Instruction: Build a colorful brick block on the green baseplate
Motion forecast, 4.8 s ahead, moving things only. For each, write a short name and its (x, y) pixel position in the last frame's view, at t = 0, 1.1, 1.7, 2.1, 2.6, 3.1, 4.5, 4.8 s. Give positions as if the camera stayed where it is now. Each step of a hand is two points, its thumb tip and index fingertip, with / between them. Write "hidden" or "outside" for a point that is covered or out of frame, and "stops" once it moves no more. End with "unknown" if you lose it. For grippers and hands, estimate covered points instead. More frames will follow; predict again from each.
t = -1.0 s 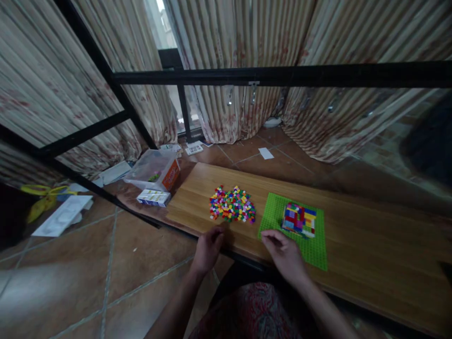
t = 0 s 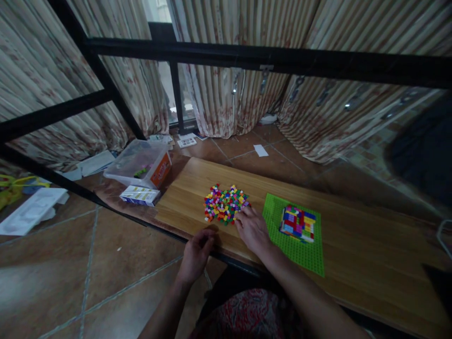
small yellow brick: hidden (285, 248) (315, 221) (314, 223) (315, 219) (310, 220) stops
left hand: (214, 239)/(215, 234) (289, 252)/(283, 257) (273, 240)/(263, 240) (272, 242)/(263, 241) (271, 244)/(263, 242) (272, 244)/(264, 242) (236, 240)/(234, 239) (240, 232)/(237, 230)
right hand: (237, 220)/(234, 221) (289, 252)/(283, 253) (319, 222)/(314, 223) (315, 221)/(312, 224) (321, 218)/(312, 223) (317, 216)/(314, 215) (246, 222)/(242, 220) (244, 229)/(242, 230)

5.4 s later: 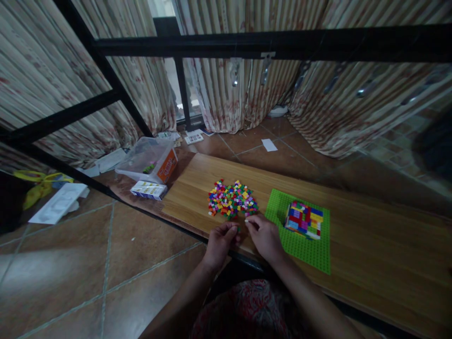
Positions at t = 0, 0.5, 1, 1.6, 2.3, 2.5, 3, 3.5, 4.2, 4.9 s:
small light purple brick: hidden hidden hidden hidden hidden (239, 203) (300, 225) (327, 221) (315, 217) (312, 214)
left hand: (241, 227)/(240, 227) (238, 228)/(235, 231) (239, 225)/(240, 225) (237, 224)/(240, 219) stops
right hand: (248, 221)/(244, 222) (238, 230)/(237, 230) (247, 225)/(243, 224) (244, 206)/(239, 204) (237, 204)/(235, 204) (239, 201)/(236, 202) (302, 225)/(302, 224) (331, 222)/(322, 219) (318, 219)/(309, 209) (318, 213)/(320, 208)

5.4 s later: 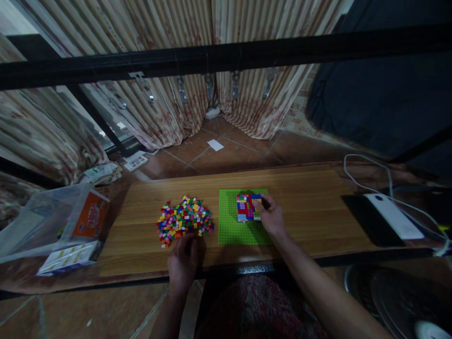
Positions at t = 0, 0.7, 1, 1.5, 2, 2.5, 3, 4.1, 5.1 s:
small pale brick: hidden hidden hidden hidden hidden (201, 214) (196, 216) (260, 205) (262, 206)
left hand: (195, 241)/(195, 237) (194, 242)/(195, 237) (193, 244)/(195, 241) (193, 251)/(197, 246) (194, 252)/(198, 246) (194, 250)/(198, 246) (194, 248)/(196, 245) stops
right hand: (254, 201)/(257, 195) (268, 198)/(264, 198) (254, 213)/(252, 206) (211, 224)/(207, 222) (203, 213)/(203, 211) (201, 213)/(201, 213) (198, 216)/(196, 217) (260, 205)/(261, 205) (262, 203)/(264, 205)

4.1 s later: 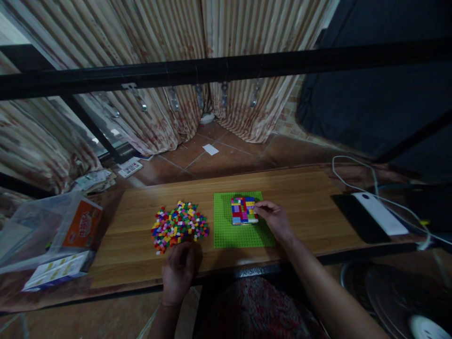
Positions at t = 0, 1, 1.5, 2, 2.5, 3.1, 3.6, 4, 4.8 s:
small orange brick: hidden hidden hidden hidden hidden hidden (183, 243) (178, 255) (180, 259)
left hand: (191, 251)/(192, 248) (190, 251)/(191, 248) (190, 251)/(191, 248) (190, 251)/(193, 249) (190, 259)/(194, 255) (186, 264)/(191, 259) (181, 254)/(184, 250) (182, 256)/(182, 258) (181, 259)/(181, 260)
right hand: (254, 208)/(255, 207) (255, 206)/(257, 207) (250, 201)/(254, 203) (256, 200)/(257, 200) (203, 243)/(199, 243) (182, 247)/(179, 243) (186, 246)/(183, 247) (181, 257)/(180, 258) (183, 260)/(180, 259)

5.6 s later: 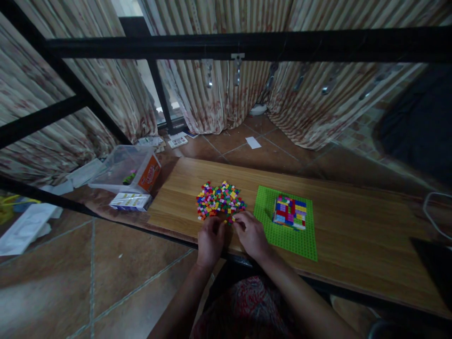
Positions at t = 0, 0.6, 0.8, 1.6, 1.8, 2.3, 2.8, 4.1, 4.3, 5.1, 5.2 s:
small green brick: hidden hidden hidden hidden hidden (244, 215) (253, 228) (277, 225) (297, 227) (296, 212) (296, 211)
right hand: (237, 222)/(232, 220) (245, 220)/(240, 221) (242, 219)/(236, 220) (238, 215)/(237, 218) (238, 215)/(238, 220) (245, 218)/(243, 218) (254, 231)/(251, 228) (281, 230)/(279, 229) (300, 230)/(297, 228) (296, 212)/(298, 211) (296, 212)/(297, 210)

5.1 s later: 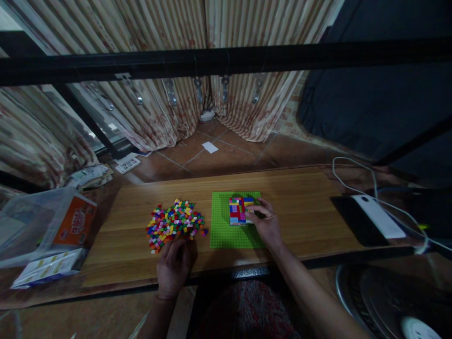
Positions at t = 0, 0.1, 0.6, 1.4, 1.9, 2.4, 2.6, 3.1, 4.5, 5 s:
small toy brick: hidden hidden hidden hidden hidden hidden hidden (193, 225) (250, 209) (254, 207)
right hand: (246, 212)/(248, 209) (246, 212)/(248, 209) (249, 210)/(251, 205) (247, 207)/(252, 202) (246, 208)/(250, 203) (214, 225)/(209, 221) (201, 231)/(194, 226) (194, 229)/(192, 228) (254, 211)/(248, 211) (254, 208)/(253, 205)

